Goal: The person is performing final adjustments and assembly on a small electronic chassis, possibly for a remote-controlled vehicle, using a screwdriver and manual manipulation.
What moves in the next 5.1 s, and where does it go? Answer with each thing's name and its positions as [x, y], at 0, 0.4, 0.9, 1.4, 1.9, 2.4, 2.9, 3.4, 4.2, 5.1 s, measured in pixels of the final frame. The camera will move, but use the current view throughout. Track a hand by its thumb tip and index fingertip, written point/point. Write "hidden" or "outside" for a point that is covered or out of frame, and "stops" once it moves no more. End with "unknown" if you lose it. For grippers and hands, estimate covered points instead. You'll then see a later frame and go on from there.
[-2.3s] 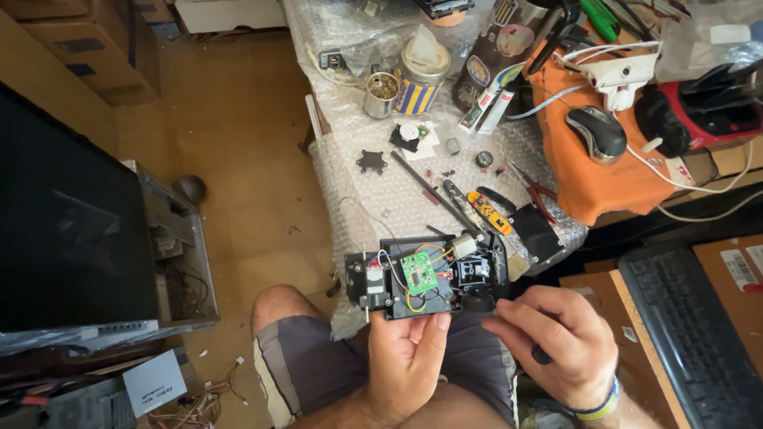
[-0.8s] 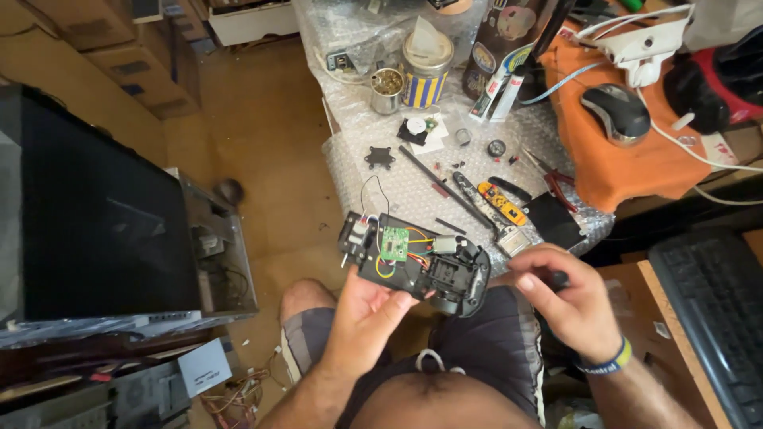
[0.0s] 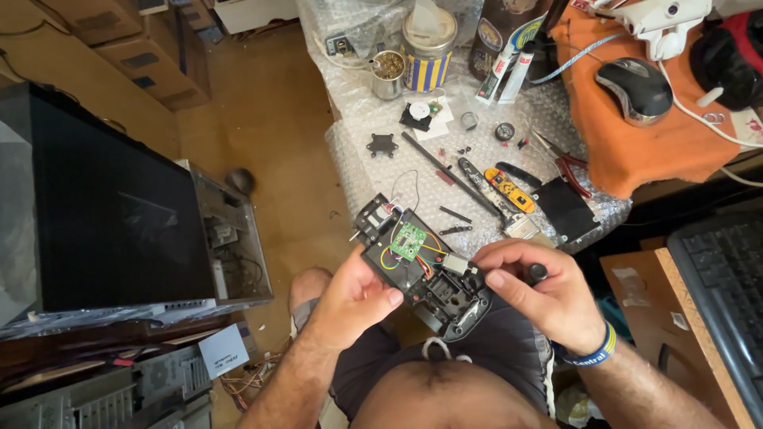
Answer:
black toy car chassis with green circuit board: [422, 266] [424, 267] [424, 266] [420, 265] [418, 266] [420, 269] [430, 274] [430, 270] [426, 270] [376, 267]
green and black screwdriver: [535, 273] [528, 266] [512, 283] [487, 302] [477, 305] [547, 280] [543, 280] [544, 268] [554, 259] [550, 261]
left hand: [404, 293]/[406, 249] [411, 293]/[407, 247] [416, 297]/[411, 248] [410, 293]/[411, 247] [409, 292]/[411, 251] [403, 298]/[409, 249] [408, 304]/[413, 252] [409, 300]/[413, 246] [406, 300]/[407, 250] [356, 295]/[365, 258]
right hand: [490, 277]/[483, 270] [477, 276]/[468, 246] [460, 278]/[463, 256] [437, 291]/[450, 271] [429, 294]/[437, 271] [499, 284]/[490, 270] [488, 290]/[482, 277] [495, 278]/[489, 266] [510, 265]/[509, 266] [520, 262]/[523, 256]

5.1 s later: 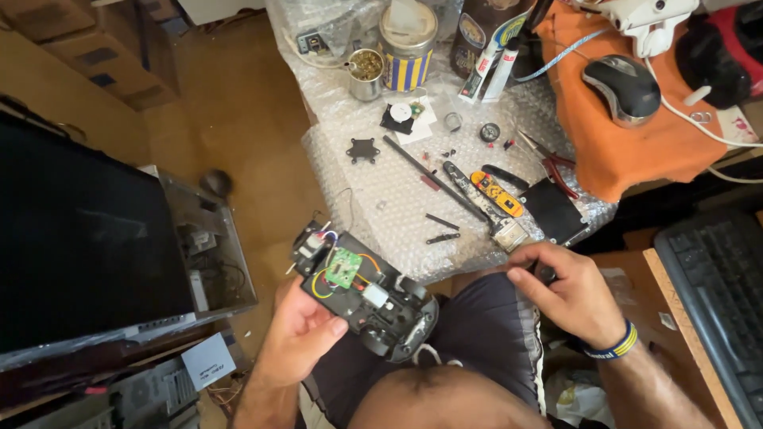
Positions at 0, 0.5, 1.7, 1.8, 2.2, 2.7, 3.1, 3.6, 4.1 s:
black toy car chassis with green circuit board: [362, 290] [362, 266] [358, 267] [358, 269] [358, 272] [360, 272] [372, 272] [389, 279] [409, 298]
green and black screwdriver: [544, 272] [492, 267] [458, 254] [457, 254] [459, 244] [478, 237] [502, 255] [498, 351] [578, 312]
left hand: [343, 322]/[350, 280] [348, 294]/[347, 258] [346, 298]/[338, 254] [348, 298]/[339, 256] [349, 304]/[338, 258] [351, 304]/[341, 267] [362, 303]/[354, 264] [375, 318]/[374, 281] [395, 337]/[392, 286]
right hand: [513, 273]/[515, 266] [471, 259]/[472, 247] [447, 245]/[453, 237] [446, 248]/[452, 239] [448, 238]/[458, 232] [460, 231]/[466, 228] [471, 253]/[466, 267] [470, 317]/[468, 310] [484, 366]/[476, 354]

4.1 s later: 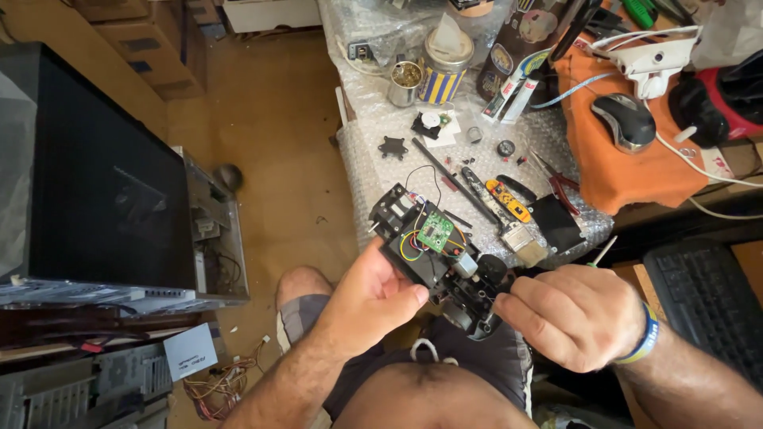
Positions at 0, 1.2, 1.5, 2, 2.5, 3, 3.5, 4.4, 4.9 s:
green and black screwdriver: [595, 263] [589, 264] [595, 264] [619, 269] [532, 319] [522, 318] [520, 319] [519, 317] [534, 341]
right hand: [508, 311]/[503, 300] [503, 317]/[490, 306] [509, 314]/[495, 303] [508, 316]/[513, 299] [504, 290]/[510, 289] [501, 288]/[507, 294] [497, 294]/[503, 295] [488, 294]/[496, 295] [505, 306]/[483, 287]

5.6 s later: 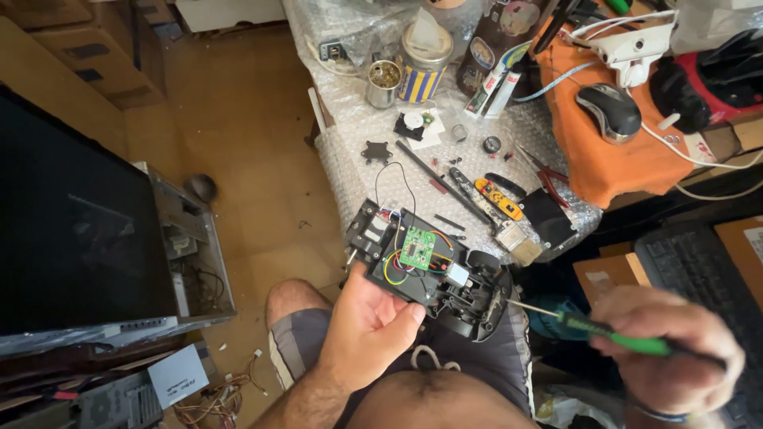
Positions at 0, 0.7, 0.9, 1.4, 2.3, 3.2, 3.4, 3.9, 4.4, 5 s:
black toy car chassis with green circuit board: [427, 267] [433, 267] [433, 267] [434, 266] [432, 268] [434, 266] [438, 269] [445, 276] [423, 271] [357, 264]
green and black screwdriver: [620, 337] [569, 339] [569, 338] [570, 337] [542, 345] [649, 388] [640, 388] [570, 348] [631, 295] [464, 225]
left hand: [421, 307]/[408, 253] [428, 306]/[413, 250] [429, 307]/[415, 250] [429, 307]/[415, 253] [426, 311]/[411, 257] [429, 307]/[414, 251] [433, 309]/[419, 253] [433, 315]/[425, 267] [417, 309]/[405, 253] [353, 305]/[335, 256]
right hand: [707, 377]/[622, 326] [590, 360]/[568, 330] [589, 355]/[569, 327] [589, 356]/[569, 327] [561, 395]/[550, 358] [688, 419]/[681, 406] [583, 383]/[562, 345] [539, 340]/[508, 316] [662, 312]/[594, 304] [457, 238]/[462, 221]

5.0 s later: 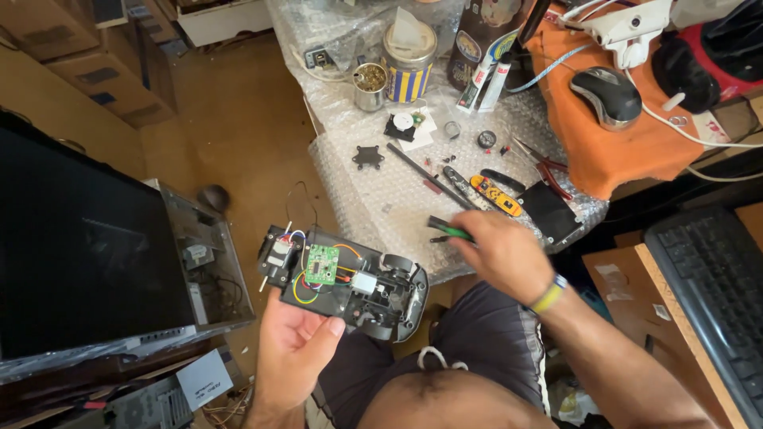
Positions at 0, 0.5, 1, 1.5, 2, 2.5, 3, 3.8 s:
black toy car chassis with green circuit board: [343, 279] [341, 280] [352, 280] [371, 283] [394, 287] stops
green and black screwdriver: [454, 231] [413, 197] stops
small thin black plastic bar: [440, 225] [440, 225] [429, 221] [437, 256] [461, 357] [459, 353] [475, 353] [464, 354]
left hand: [341, 322]/[322, 272] [336, 320]/[321, 282] [349, 318]/[336, 276] [369, 325]/[350, 269] [391, 332]/[378, 280] [391, 330]/[379, 271] [393, 331]/[380, 270] [392, 331]/[382, 286]
right hand: [452, 242]/[456, 225] [440, 207]/[446, 202] [435, 229]/[453, 222] [489, 221]/[491, 220] [495, 340]/[497, 322] [481, 335]/[472, 320] [483, 333]/[471, 317] [475, 335]/[463, 319]

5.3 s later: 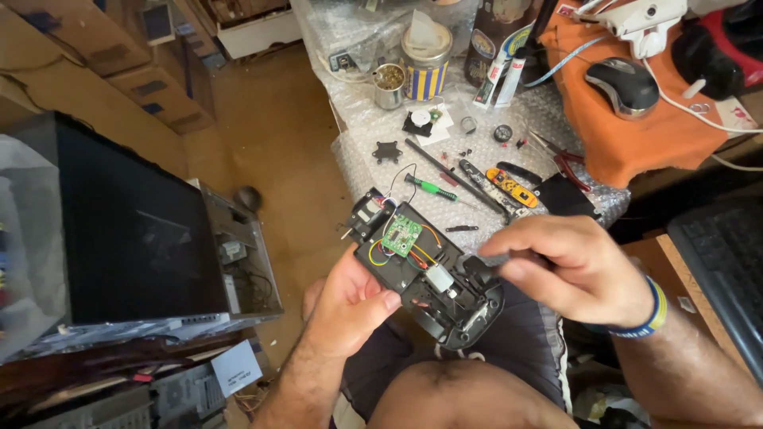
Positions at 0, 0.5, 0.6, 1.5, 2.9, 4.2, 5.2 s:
black toy car chassis with green circuit board: [423, 267] [443, 263] [449, 263] [451, 262] [459, 265] [442, 250] [434, 248]
small thin black plastic bar: [495, 260] [530, 268] hidden hidden hidden hidden hidden
left hand: [402, 296]/[403, 248] [422, 298]/[421, 248] [426, 296]/[427, 241] [431, 297]/[430, 243] [443, 296]/[439, 236] [444, 283]/[429, 229] [446, 281]/[424, 231]
right hand: [507, 269]/[486, 252] [510, 287]/[485, 262] [508, 295]/[474, 265] [504, 292]/[468, 277] [492, 277]/[491, 263] [496, 293]/[504, 280] [479, 288]/[490, 262]

